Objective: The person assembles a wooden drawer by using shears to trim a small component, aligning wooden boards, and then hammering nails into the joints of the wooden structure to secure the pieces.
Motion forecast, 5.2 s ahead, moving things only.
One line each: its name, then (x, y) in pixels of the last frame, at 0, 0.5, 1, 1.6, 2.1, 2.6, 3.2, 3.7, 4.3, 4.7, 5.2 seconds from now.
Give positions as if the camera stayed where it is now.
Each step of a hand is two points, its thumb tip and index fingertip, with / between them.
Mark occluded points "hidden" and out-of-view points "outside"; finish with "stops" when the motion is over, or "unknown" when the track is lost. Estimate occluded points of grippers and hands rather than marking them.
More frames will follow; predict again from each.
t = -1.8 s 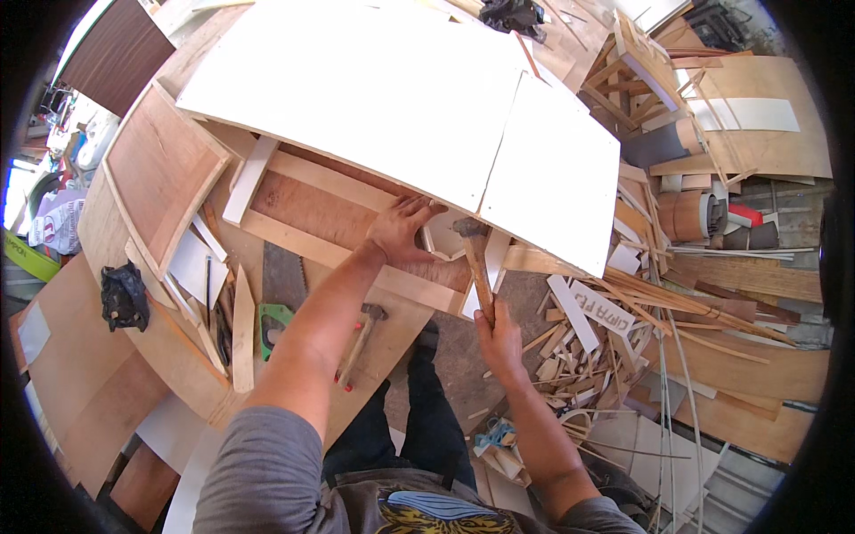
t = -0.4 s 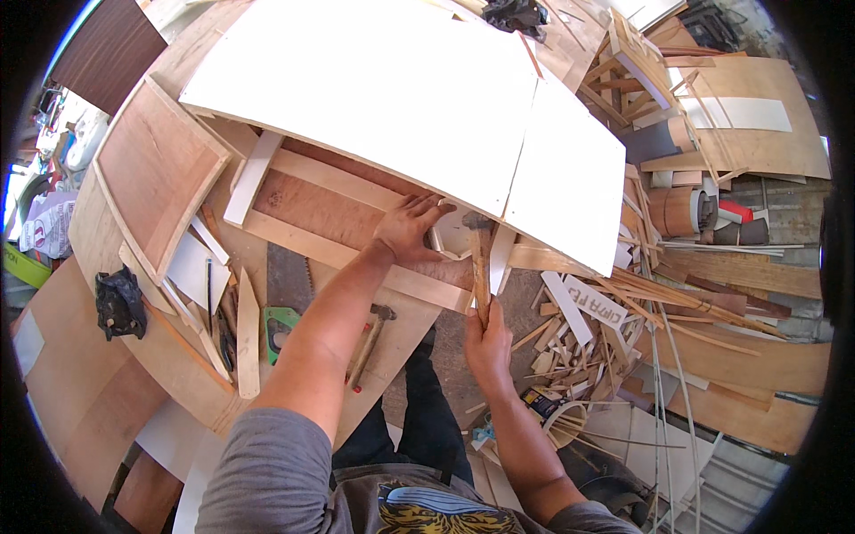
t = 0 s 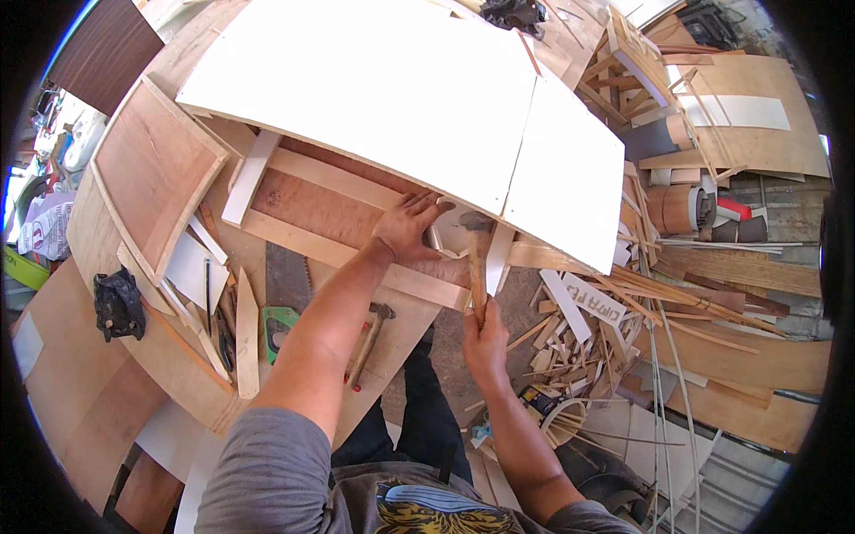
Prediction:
large wooden-handled club hammer: (478, 264) (476, 263) (493, 287) (493, 302) (500, 308) (497, 301) (497, 300) (492, 299) (493, 297) (489, 271) (483, 267)
small claw hammer: (367, 342) (367, 342) (367, 342) (373, 321) (424, 234) (428, 229) (429, 214) (428, 227) stops
left hand: (439, 255)/(446, 203) (438, 254)/(449, 202) (423, 241)/(411, 196) (375, 332)/(361, 319) (415, 234)/(404, 226) (426, 225)/(404, 224) (422, 218)/(409, 208) (419, 231)/(414, 225) stops
right hand: (470, 309)/(484, 294) (468, 307)/(480, 294) (480, 332)/(493, 318) (480, 346)/(492, 330) (483, 351)/(494, 334) (480, 345)/(493, 329) (478, 344)/(489, 330) (474, 343)/(485, 329) (478, 342)/(489, 327) (478, 316)/(493, 293) (473, 311)/(488, 289)

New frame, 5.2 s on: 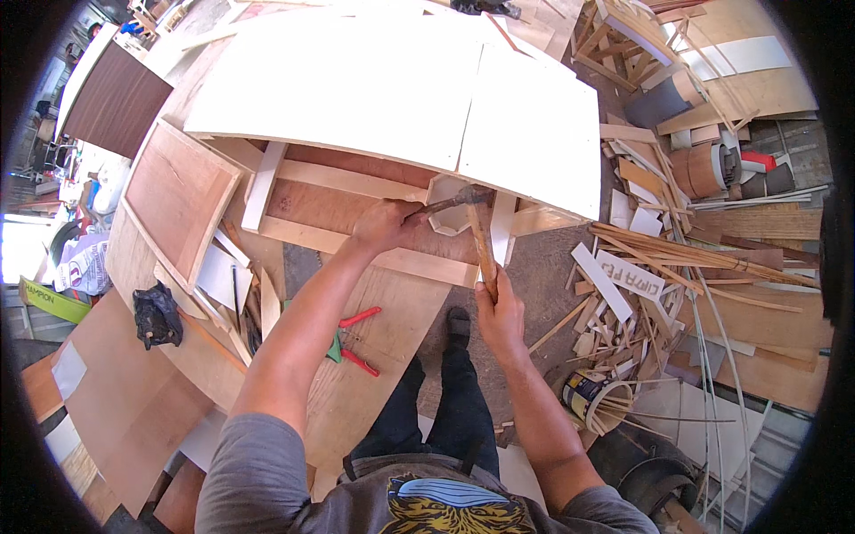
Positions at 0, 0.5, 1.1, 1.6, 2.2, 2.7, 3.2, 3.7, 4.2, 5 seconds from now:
large wooden-handled club hammer: (482, 239) (484, 238) (486, 236) (479, 238) (482, 240) (492, 246) (415, 301) (433, 306) stops
small claw hammer: (429, 210) (430, 209) (430, 208) (428, 209) (429, 213) (429, 209) (380, 219) (371, 246) (377, 240) (377, 240)
left hand: (423, 217)/(422, 209) (425, 217)/(423, 208) (420, 218)/(421, 208) (424, 216)/(423, 213) (419, 220)/(421, 211) (417, 220)/(420, 209) (380, 228)/(373, 221) (444, 246)/(411, 197) (464, 236)/(432, 185) (460, 235)/(432, 185)
right hand: (480, 285)/(495, 263) (480, 286)/(497, 263) (482, 283)/(499, 258) (480, 282)/(499, 258) (481, 290)/(498, 264) (486, 300)/(506, 276) (442, 326)/(449, 305) (460, 209)/(464, 204) (464, 209)/(467, 209) (460, 201)/(461, 201)

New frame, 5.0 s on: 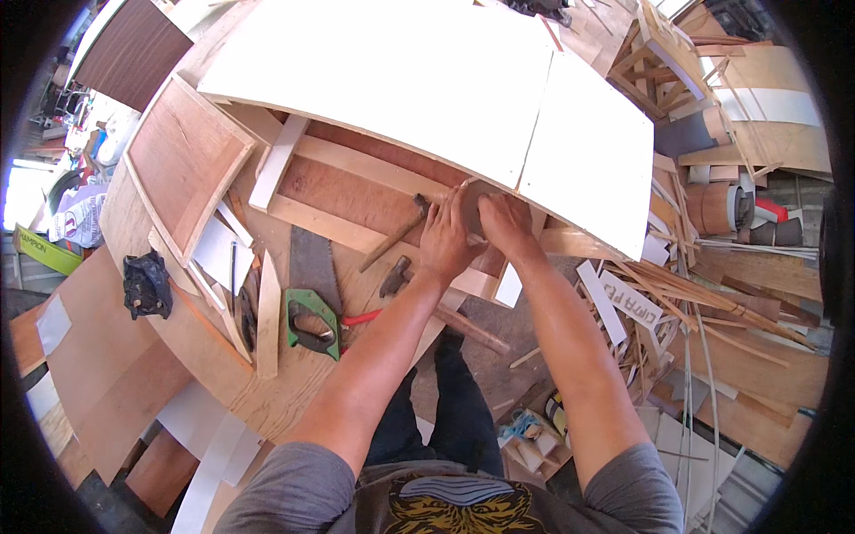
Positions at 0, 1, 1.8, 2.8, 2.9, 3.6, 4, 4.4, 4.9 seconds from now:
large wooden-handled club hammer: (444, 314) (428, 303) (422, 302) (424, 305) (426, 306) (518, 247) stops
small claw hammer: (394, 236) (396, 225) (451, 206) (449, 209) (449, 209) (460, 211) stops
left hand: (481, 244)/(462, 188) (385, 242)/(377, 229) (441, 207)/(425, 214) (439, 211)/(423, 215) (439, 212)/(423, 214) (449, 214)/(435, 215) stops
right hand: (486, 208)/(486, 207) (451, 329)/(463, 311) (443, 333)/(455, 318) (446, 341)/(457, 325) (448, 343)/(459, 327) (521, 296)/(531, 276) (520, 299)/(531, 278) stops

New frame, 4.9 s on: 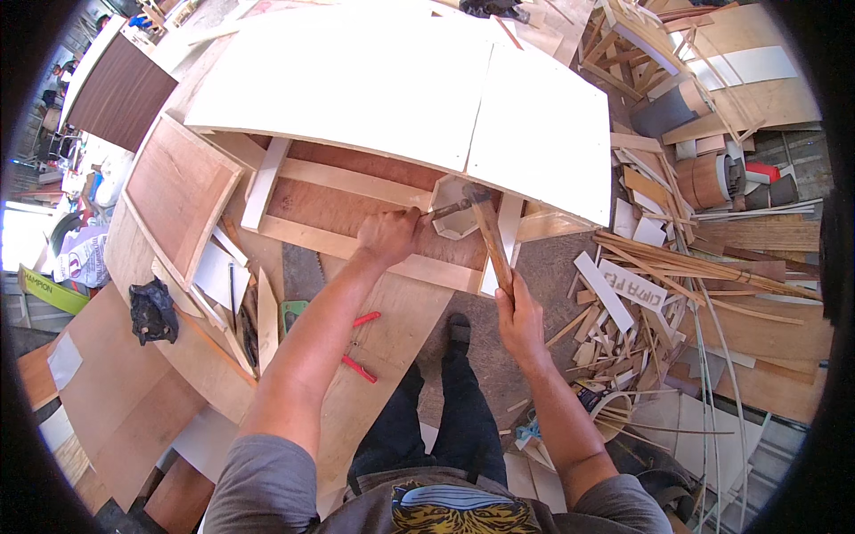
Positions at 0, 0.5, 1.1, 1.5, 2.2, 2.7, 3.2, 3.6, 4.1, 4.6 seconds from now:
large wooden-handled club hammer: (493, 240) (497, 246) (494, 245) (494, 244) (492, 242) (499, 253) (494, 242) (496, 244) (429, 300) (411, 316)
small claw hammer: (437, 214) (436, 214) (435, 213) (433, 215) (436, 211) (433, 213) (432, 211) (431, 211) (387, 205) (373, 210)
left hand: (426, 218)/(411, 221) (422, 221)/(411, 219) (419, 222)/(408, 218) (419, 221)/(406, 221) (421, 219)/(407, 219) (414, 220)/(406, 218) (417, 216)/(406, 215) (417, 215)/(407, 213) (378, 215)/(372, 222) (365, 222)/(358, 230)
right hand: (502, 291)/(511, 267) (500, 298)/(513, 274) (499, 298)/(512, 273) (501, 298)/(513, 272) (498, 293)/(510, 269) (502, 306)/(513, 283) (500, 292)/(511, 268) (501, 295)/(512, 269) (456, 336)/(463, 310) (455, 243)/(462, 235)

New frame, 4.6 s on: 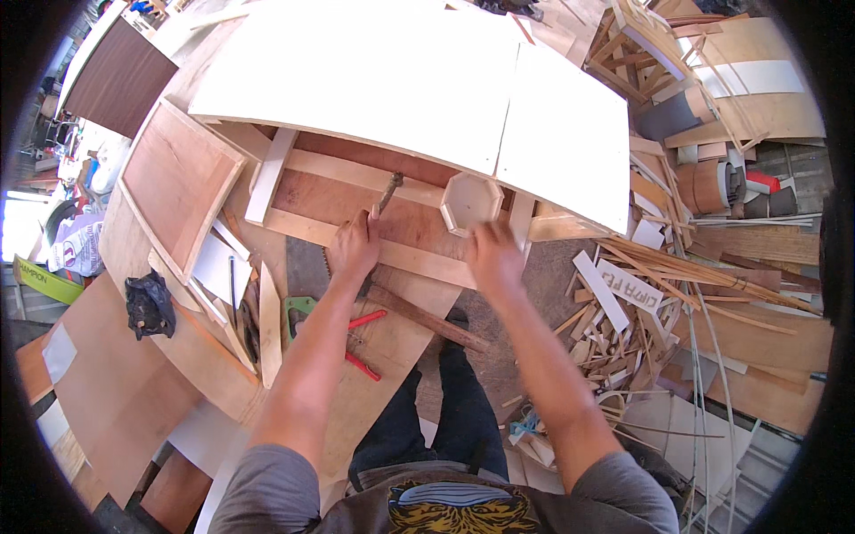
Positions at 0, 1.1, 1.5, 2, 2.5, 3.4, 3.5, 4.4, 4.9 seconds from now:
large wooden-handled club hammer: (421, 315) (421, 315) (421, 315) (415, 309) (434, 316) (534, 320) (544, 314) (549, 227) (545, 221)
small claw hammer: (382, 204) (388, 205) (387, 207) (385, 206) (389, 244) (471, 226) (470, 223) (493, 216) (493, 214)
left hand: (374, 216)/(366, 224) (383, 213)/(373, 223) (376, 214)/(370, 219) (383, 221)/(376, 222) (400, 255)/(397, 268) (476, 238)/(478, 240) (480, 234)/(481, 238) (503, 221)/(497, 227) (504, 221)/(501, 227)
right hand: (466, 242)/(473, 233) (478, 198)/(477, 199) (442, 294)/(454, 276) (441, 336)/(449, 315) (445, 333)/(449, 310) (566, 342)/(561, 320) (576, 338)/(570, 318) (569, 268)/(562, 263) (566, 262)/(560, 250)

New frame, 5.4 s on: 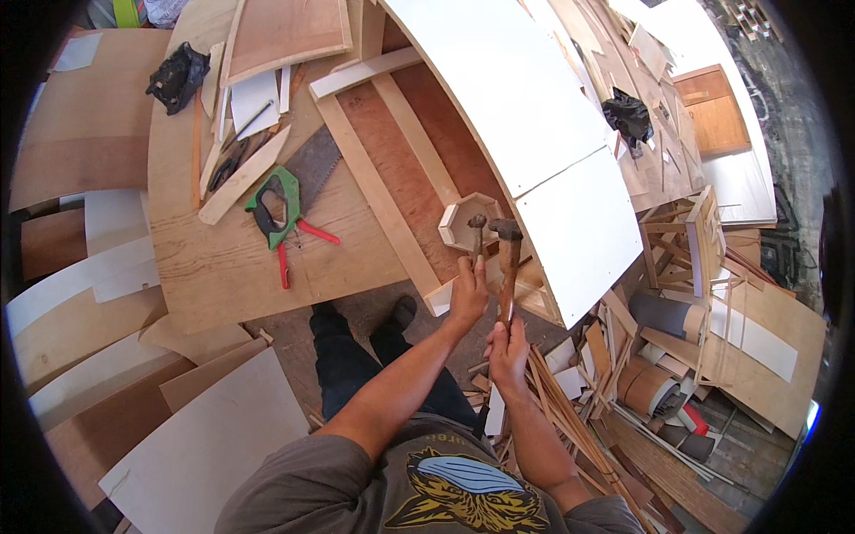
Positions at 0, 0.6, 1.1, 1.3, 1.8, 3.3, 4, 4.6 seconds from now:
large wooden-handled club hammer: (508, 279) (464, 297) (441, 304) (450, 303) (470, 317) (467, 294) (479, 273) (481, 273)
small claw hammer: (477, 247) (465, 268) (445, 266) (463, 281) (438, 207) (452, 196) stops
left hand: (479, 261)/(474, 265) (463, 295)/(466, 284) (444, 305)/(446, 292) (450, 307)/(452, 300) (441, 210)/(429, 204) (459, 200)/(474, 188) (465, 205)/(483, 188) (464, 206)/(486, 188)
right hand: (499, 323)/(499, 316) (457, 338)/(465, 316) (429, 330)/(436, 311) (439, 324)/(449, 308) (454, 330)/(472, 322) (442, 322)/(458, 316) (458, 299)/(481, 291) (459, 301)/(487, 291)

